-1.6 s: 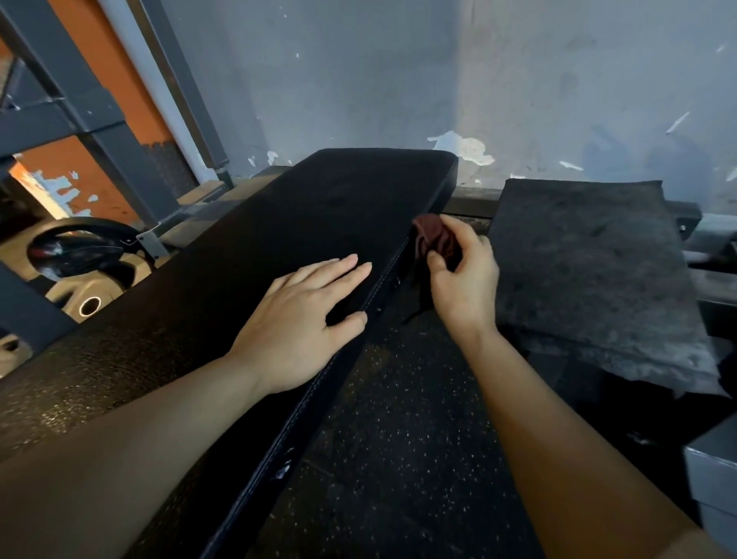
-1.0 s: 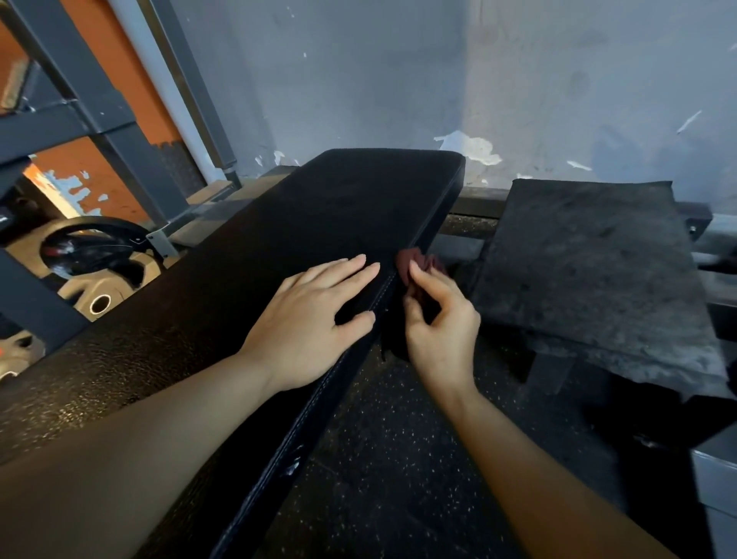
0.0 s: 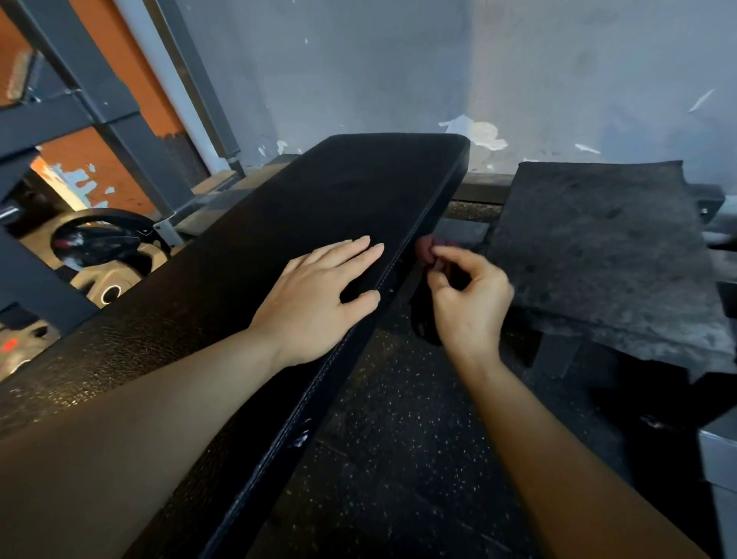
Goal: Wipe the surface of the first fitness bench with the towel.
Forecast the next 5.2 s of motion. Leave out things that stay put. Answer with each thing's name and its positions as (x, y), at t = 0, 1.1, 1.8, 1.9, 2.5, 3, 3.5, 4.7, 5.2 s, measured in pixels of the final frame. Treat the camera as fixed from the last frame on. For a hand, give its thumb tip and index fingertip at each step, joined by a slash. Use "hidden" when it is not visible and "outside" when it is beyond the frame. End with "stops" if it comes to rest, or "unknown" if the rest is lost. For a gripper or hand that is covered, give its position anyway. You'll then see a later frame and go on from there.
dark red towel: (431, 254) (411, 306) (406, 314) (420, 276) (383, 315) (399, 262) (379, 304) (305, 260) (289, 414)
left hand: (378, 286)/(386, 237) (377, 287)/(385, 237) (368, 271)/(386, 239) (356, 268)/(376, 236) (321, 372)/(332, 305) (318, 371)/(329, 301) (319, 371)/(329, 300) (289, 344)/(294, 303) (215, 461)/(210, 382)
right hand: (436, 275)/(431, 246) (415, 323)/(419, 287) (413, 338)/(411, 301) (422, 310)/(428, 272) (379, 344)/(377, 312) (403, 271)/(400, 252) (375, 330)/(363, 314) (301, 280)/(298, 247) (308, 415)/(268, 382)

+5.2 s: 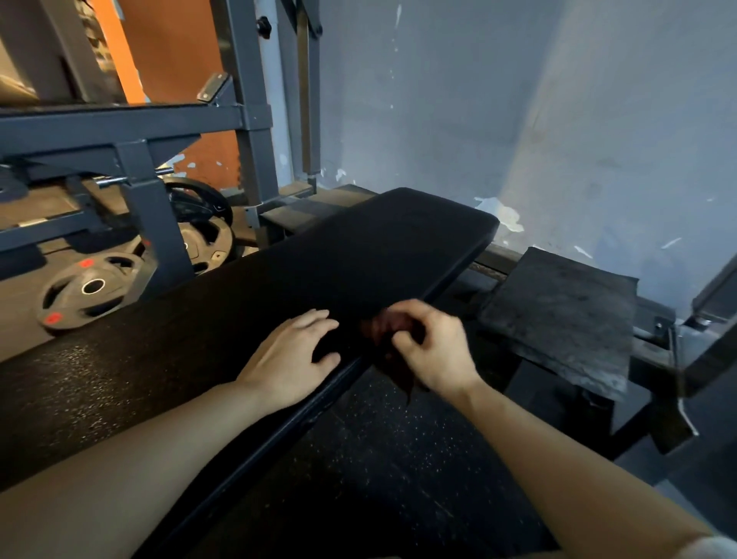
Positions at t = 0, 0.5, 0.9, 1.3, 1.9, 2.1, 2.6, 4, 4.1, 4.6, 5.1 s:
dark red towel: (388, 331) (399, 325) (416, 339) (425, 311) (393, 358) (396, 340) (381, 387) (382, 364) (381, 382) (389, 359) (380, 361)
left hand: (341, 345)/(339, 309) (343, 375)/(346, 322) (343, 374)/(348, 321) (341, 375)/(348, 323) (339, 377)/(363, 337) stops
right hand: (397, 334)/(382, 312) (397, 342)/(399, 326) (406, 348)/(416, 332) (417, 324)/(428, 304) (390, 370)/(400, 348) (390, 356)/(399, 331) (381, 389)/(383, 363) (371, 371)/(373, 353) (378, 384)/(381, 368) (380, 369)/(387, 348) (361, 374)/(369, 361)

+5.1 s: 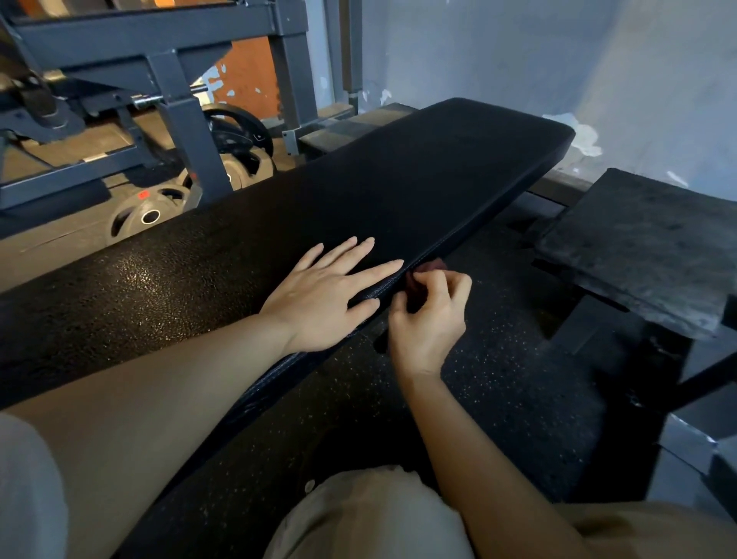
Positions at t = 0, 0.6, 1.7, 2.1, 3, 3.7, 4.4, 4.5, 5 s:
dark red towel: (421, 280) (436, 275) (360, 366) (363, 336) (339, 358) (364, 325) (355, 303) (387, 267) (259, 316)
left hand: (378, 295)/(403, 252) (375, 289)/(387, 254) (282, 370)/(306, 309) (284, 371)/(304, 311) (283, 370)/(305, 308) (282, 371)/(305, 308) (283, 369)/(281, 291) (284, 366)/(271, 288) (246, 396)/(220, 310)
right hand: (399, 292)/(409, 279) (421, 287)/(438, 264) (339, 367)/(345, 345) (337, 351)/(338, 345) (331, 358)/(355, 325) (335, 354)/(357, 309) (354, 297)/(360, 251) (343, 284)/(355, 245) (261, 377)/(236, 348)

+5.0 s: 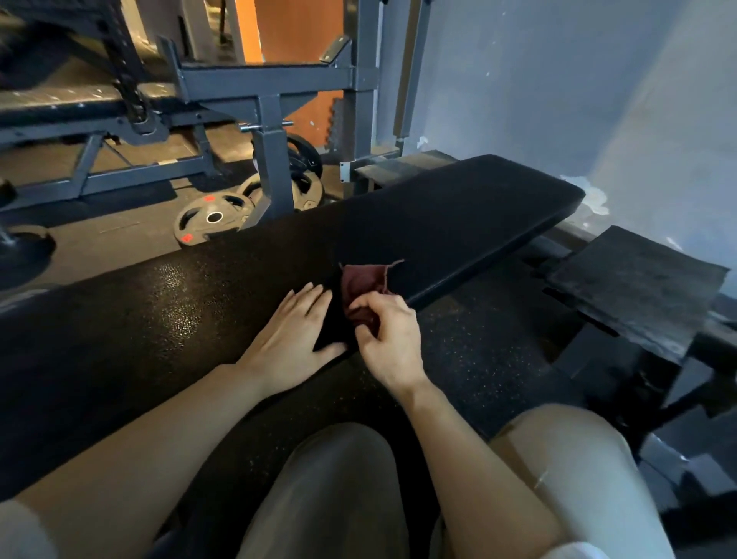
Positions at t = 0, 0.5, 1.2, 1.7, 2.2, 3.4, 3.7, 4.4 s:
dark red towel: (365, 286) (395, 334) (366, 339) (377, 347) (307, 402) (338, 368) (396, 336) (343, 351)
left hand: (348, 338)/(333, 281) (311, 367)/(327, 322) (309, 358)/(327, 319) (304, 353)/(327, 323) (306, 355)/(327, 325) (307, 356)/(326, 325) (308, 356)/(326, 323) (303, 347)/(321, 318)
right hand: (360, 327)/(347, 305) (373, 337)/(392, 321) (365, 345)/(370, 330) (367, 353)/(381, 336) (300, 408)/(304, 386) (321, 385)/(339, 354) (387, 341)/(402, 328) (360, 322)/(375, 306)

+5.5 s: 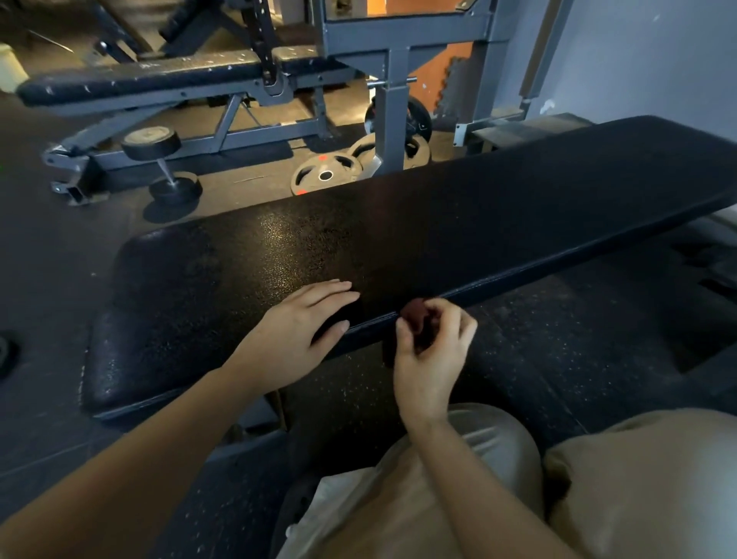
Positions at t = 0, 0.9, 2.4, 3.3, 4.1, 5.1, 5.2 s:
dark red towel: (417, 319) (388, 360) (420, 332) (470, 313) (469, 299) (343, 308) (351, 297)
left hand: (345, 321)/(356, 293) (347, 320)/(356, 293) (347, 318)/(357, 292) (347, 321)/(357, 294) (349, 319)/(359, 294) (324, 317)/(326, 279) (330, 277)/(331, 242)
right hand: (401, 323)/(418, 304) (417, 320)/(435, 313) (411, 325)/(428, 317) (447, 310)/(470, 296) (457, 299)/(477, 294) (368, 303)/(363, 279) (406, 290)/(402, 270)

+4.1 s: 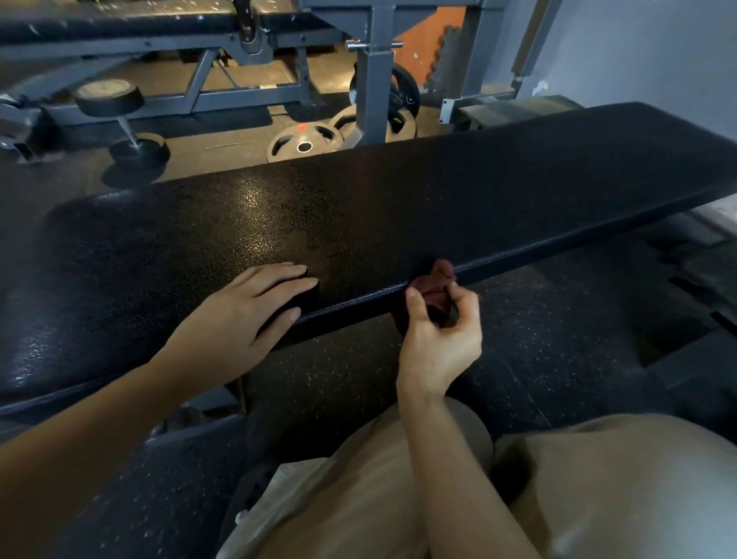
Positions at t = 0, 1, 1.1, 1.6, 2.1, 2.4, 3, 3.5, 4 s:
dark red towel: (432, 290) (283, 297) (295, 285) (220, 322) (251, 335) (265, 334) (294, 350) (282, 365) (248, 360)
left hand: (296, 309)/(313, 280) (260, 308)/(262, 264) (271, 261)/(274, 221) (203, 325)/(197, 295) (246, 350)/(243, 334) (263, 343)/(262, 336) (280, 358)/(288, 340) (263, 377)/(269, 347) (225, 372)/(241, 351)
right hand: (418, 290)/(440, 286) (312, 293)/(308, 266) (358, 280)/(356, 256) (347, 314)/(346, 291) (338, 331)/(328, 298) stops

